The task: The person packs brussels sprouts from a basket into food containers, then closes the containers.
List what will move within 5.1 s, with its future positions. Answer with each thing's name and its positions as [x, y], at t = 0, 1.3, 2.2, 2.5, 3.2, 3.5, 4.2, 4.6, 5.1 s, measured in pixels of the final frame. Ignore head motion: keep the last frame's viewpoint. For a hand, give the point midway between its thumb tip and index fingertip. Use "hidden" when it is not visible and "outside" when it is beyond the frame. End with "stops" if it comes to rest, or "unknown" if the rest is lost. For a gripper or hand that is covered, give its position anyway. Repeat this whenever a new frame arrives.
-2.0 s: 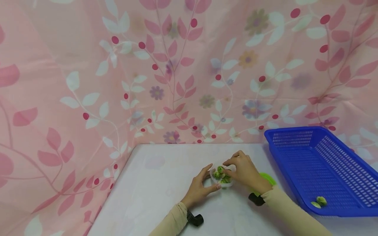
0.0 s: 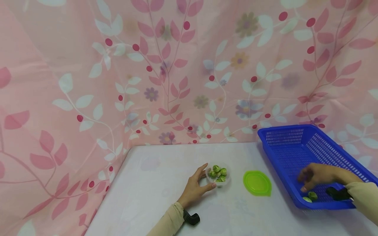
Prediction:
pale green brussels sprout: [312, 195] [311, 195] [305, 184] [296, 169] [289, 154] [279, 156] [248, 165] [238, 166] [227, 169]
right hand: [301, 186] [313, 197] [304, 184] [296, 172] [288, 154] [279, 156] [247, 165] [237, 166] [226, 169]

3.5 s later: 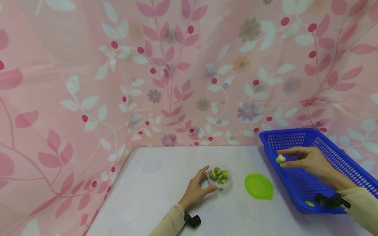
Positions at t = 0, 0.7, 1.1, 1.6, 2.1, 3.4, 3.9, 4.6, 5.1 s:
pale green brussels sprout: [281, 159] [250, 167] [240, 168] [229, 171] [221, 175] [214, 180] stops
right hand: [280, 159] [249, 167] [239, 168] [228, 171] [219, 176] [216, 179] [214, 179] [213, 179] [227, 170]

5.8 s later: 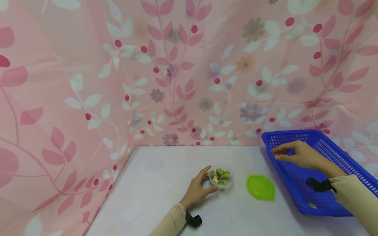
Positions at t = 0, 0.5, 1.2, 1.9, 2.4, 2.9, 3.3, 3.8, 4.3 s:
green brussels sprout: hidden hidden hidden hidden hidden hidden [292, 177] [291, 162] [283, 157]
right hand: [273, 156] [293, 174] [302, 194] unknown

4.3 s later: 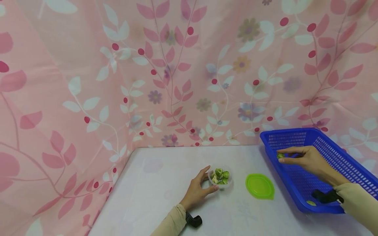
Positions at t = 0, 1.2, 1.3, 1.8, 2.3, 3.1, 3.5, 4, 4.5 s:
green brussels sprout: [281, 156] [228, 168] [224, 169] [218, 171] [217, 172] [215, 173] stops
right hand: [279, 156] [226, 170] [223, 171] [215, 173] [213, 174] [212, 173] [216, 173] [237, 166] [264, 163]

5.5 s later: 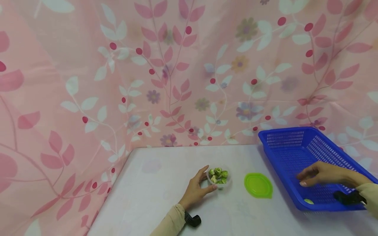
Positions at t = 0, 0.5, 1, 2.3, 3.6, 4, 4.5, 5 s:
pale halved brussels sprout: [309, 201] [309, 201] [309, 201] [303, 193] [284, 159] [266, 161] [242, 168] [228, 173]

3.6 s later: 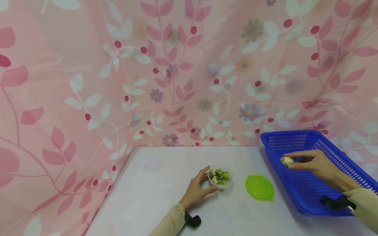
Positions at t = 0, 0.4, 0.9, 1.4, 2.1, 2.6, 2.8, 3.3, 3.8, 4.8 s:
pale halved brussels sprout: [287, 161] [268, 163] [244, 169] [230, 174] [224, 179] stops
right hand: [286, 162] [267, 163] [244, 169] [228, 174] [222, 180] [222, 179] [221, 179] [222, 179] [222, 178] [250, 178]

